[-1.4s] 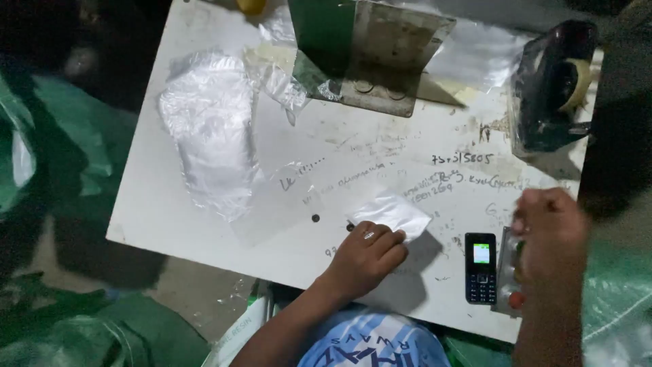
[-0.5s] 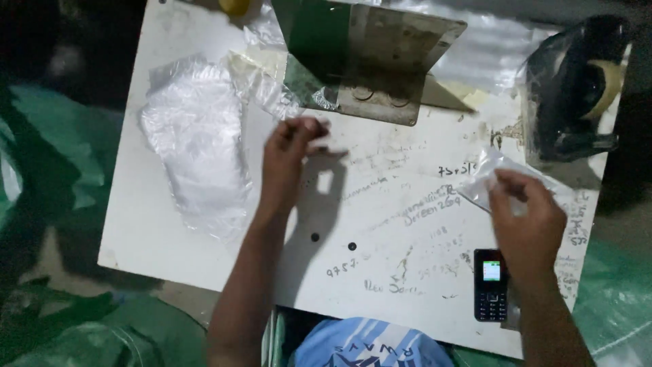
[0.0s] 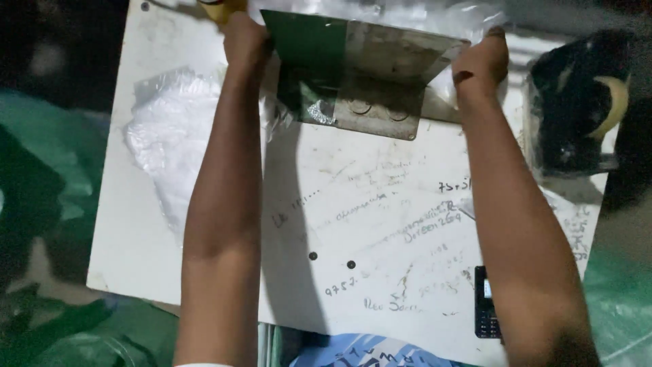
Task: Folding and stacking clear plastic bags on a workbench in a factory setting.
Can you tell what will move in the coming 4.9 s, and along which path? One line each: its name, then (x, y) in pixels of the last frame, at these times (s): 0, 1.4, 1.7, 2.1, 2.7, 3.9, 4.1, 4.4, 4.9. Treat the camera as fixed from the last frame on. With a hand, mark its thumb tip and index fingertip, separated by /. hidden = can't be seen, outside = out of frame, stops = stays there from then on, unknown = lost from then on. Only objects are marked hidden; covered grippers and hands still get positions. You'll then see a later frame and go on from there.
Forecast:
bundle of clear plastic bags: (471, 36) (424, 323) (413, 322) (368, 362) (398, 312) (380, 326) (399, 315) (482, 316) (445, 320)
bundle of clear plastic bags: (260, 12) (362, 227) stops
single clear plastic bag: hidden hidden (257, 275) (257, 275) (257, 275) (257, 275) (257, 275) (265, 256) (293, 282)
left hand: outside/(257, 15) (430, 318)/(401, 302) (376, 349)/(377, 313) outside (384, 342)/(371, 298) (366, 325)/(381, 293) (347, 290)/(351, 287) (278, 243)/(280, 243) (260, 279)/(263, 277)
right hand: (474, 44)/(476, 45) (461, 290)/(444, 282) (423, 352)/(430, 318) (399, 365)/(378, 351) (410, 321)/(407, 309) (373, 328)/(406, 275) (388, 317)/(389, 291) (467, 308)/(481, 305) (427, 317)/(443, 288)

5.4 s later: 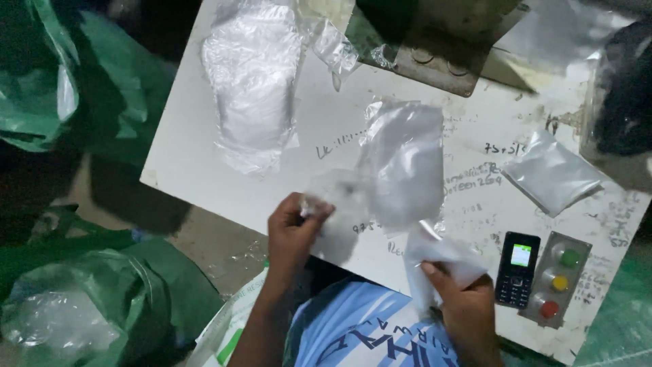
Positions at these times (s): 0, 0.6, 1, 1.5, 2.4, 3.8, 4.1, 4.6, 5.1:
black keypad mobile phone: (517, 269) (517, 269) (517, 269) (517, 269) (498, 242) (354, 161) (357, 164) (361, 51) (372, 44)
bundle of clear plastic bags: (441, 265) (420, 256) (406, 251) (418, 263) (432, 252) stops
single clear plastic bag: (336, 199) (403, 229) (405, 226) (405, 243) (432, 253) (426, 257) (425, 254) (421, 255) (421, 257)
left hand: (332, 207)/(322, 211) (409, 242)/(400, 240) (391, 209)/(392, 222) (434, 258)/(424, 246) (424, 264)/(428, 246) (419, 266)/(419, 249) stops
right hand: (422, 259)/(441, 236) (407, 256)/(419, 236) (401, 259)/(402, 260) (427, 262)/(440, 221) (480, 244)/(509, 227) (347, 172)/(336, 145) (357, 179)/(334, 145) (362, 60)/(365, 63) (374, 94)/(371, 80)

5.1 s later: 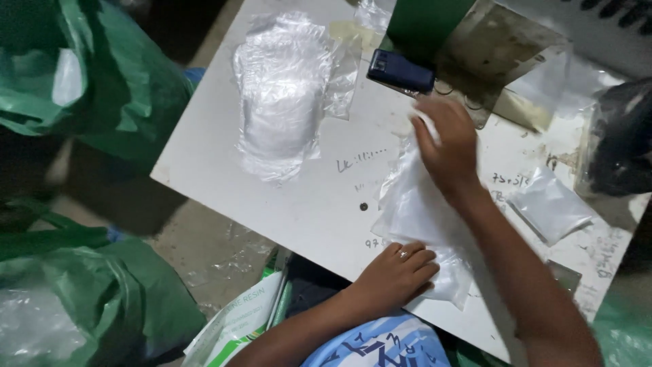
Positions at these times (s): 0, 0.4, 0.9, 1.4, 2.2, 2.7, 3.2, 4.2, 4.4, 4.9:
bundle of clear plastic bags: (444, 275) (424, 272) (439, 272) (435, 293) (463, 297) (480, 273) (510, 294) (570, 217) stops
bundle of clear plastic bags: (413, 199) (413, 199) (413, 199) (413, 199) (413, 199) (413, 199) (413, 199) (434, 321) (419, 322) (458, 278)
single clear plastic bag: (444, 275) (424, 272) (439, 272) (435, 293) (463, 297) (480, 273) (510, 294) (570, 217) stops
left hand: (431, 283)/(434, 269) (422, 280)/(427, 263) (450, 267)/(462, 240) (463, 293)/(453, 265) (484, 292)/(478, 285) (501, 295)/(503, 296) (522, 301)/(529, 297) (426, 303)/(451, 290) (392, 327)/(389, 328) (431, 265)/(414, 238)
right hand: (415, 116)/(415, 104) (450, 267)/(457, 254) (419, 316)/(427, 302) (456, 299)/(477, 267) (638, 215)/outside (641, 219)/(641, 233) (528, 293)/(534, 309) (443, 295)/(450, 280) (447, 336)/(434, 299) (469, 284)/(462, 281)

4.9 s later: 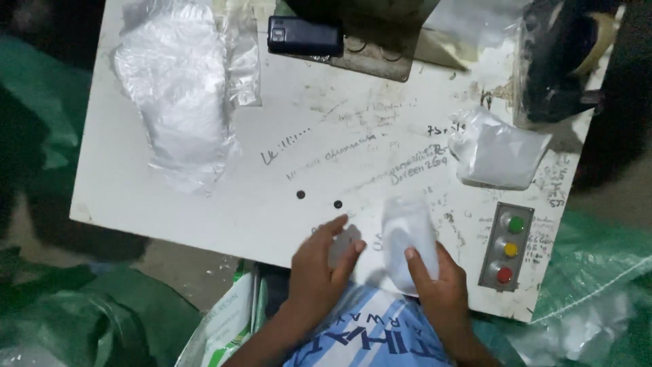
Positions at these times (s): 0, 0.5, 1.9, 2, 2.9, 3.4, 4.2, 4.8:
bundle of clear plastic bags: (410, 241) (414, 236) (351, 237) (350, 239) (368, 257) (363, 248) (398, 222) (397, 239)
single clear plastic bag: hidden hidden (315, 219) (315, 212) (336, 208) (368, 209) (399, 222) (398, 240)
left hand: (360, 246)/(345, 218) (270, 185)/(275, 185) (266, 209)/(289, 209) (312, 251)/(295, 221) (332, 234)/(321, 234) (355, 205)/(355, 218) (405, 244)/(409, 224) (391, 214)/(400, 193)
right hand: (410, 249)/(410, 245) (397, 241)/(396, 229) (348, 235)/(349, 236) (345, 239)/(344, 239) (358, 256)/(357, 239) (373, 265)/(361, 224) (425, 228)/(414, 223) (398, 238)/(420, 208)

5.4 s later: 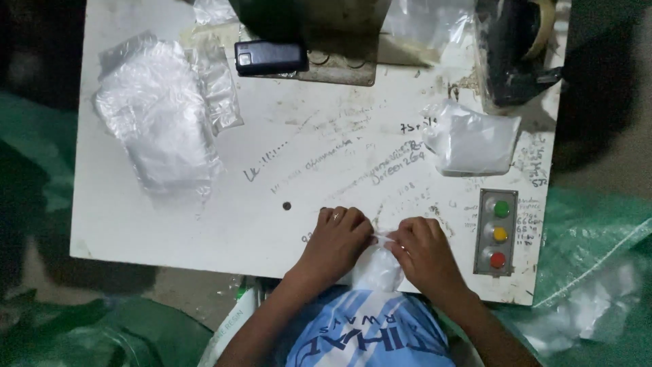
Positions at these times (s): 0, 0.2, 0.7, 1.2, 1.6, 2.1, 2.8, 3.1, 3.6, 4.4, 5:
bundle of clear plastic bags: (377, 263) (376, 261) (378, 260) (359, 228) (371, 223) (413, 251) (473, 145) stops
single clear plastic bag: (377, 263) (376, 261) (378, 260) (359, 228) (371, 223) (413, 251) (473, 145) stops
bundle of clear plastic bags: hidden hidden hidden (430, 13) (430, 13) (430, 13) (430, 13) (426, 0) (433, 39) (438, 225) (409, 252)
bundle of clear plastic bags: hidden hidden hidden (211, 7) (211, 7) (211, 7) (211, 7) outside outside (304, 196) (304, 196)
left hand: (369, 242)/(365, 234) (372, 239)/(363, 236) (372, 245)/(363, 241) (364, 251)/(356, 255) (387, 247)/(383, 250) (400, 235)/(393, 228) (262, 84)/(267, 83) outside outside (396, 233)/(412, 228) (377, 292)/(373, 256)
right hand: (390, 246)/(392, 238) (394, 242)/(390, 237) (437, 208)/(444, 182) (572, 66)/(579, 96) (481, 188)/(482, 202) (415, 242)/(416, 227) (458, 101)/(479, 86) outside (444, 75)/(477, 59) (464, 254)/(450, 213) (410, 274)/(409, 268)

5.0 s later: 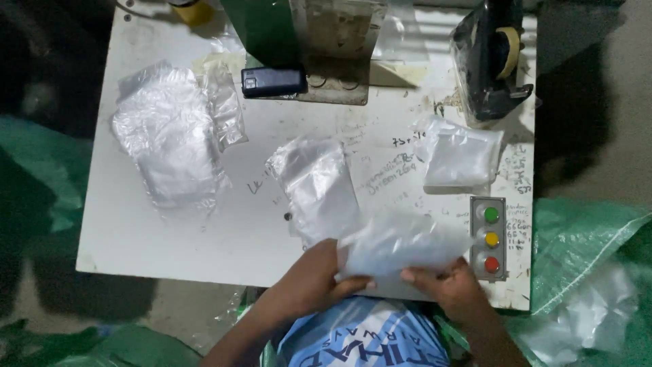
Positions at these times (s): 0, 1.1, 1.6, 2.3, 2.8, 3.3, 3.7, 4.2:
bundle of clear plastic bags: (402, 248) (393, 227) (410, 236) (403, 235) (378, 240) (386, 230) (383, 235) (355, 242)
single clear plastic bag: hidden hidden hidden (228, 176) (327, 220) (349, 227) stops
left hand: (374, 285)/(369, 254) (375, 261)/(362, 229) (260, 204)/(262, 204) (245, 191)/(226, 182) (308, 202)/(316, 199) (314, 202)/(325, 224) (314, 204)/(321, 212) (341, 205)/(344, 215)
right hand: (406, 274)/(405, 269) (399, 243)/(398, 240) (398, 244)/(406, 225) (392, 244)/(412, 227) (366, 246)/(375, 238) (377, 242)/(380, 226) (373, 249)/(380, 230) (362, 255)/(357, 223)

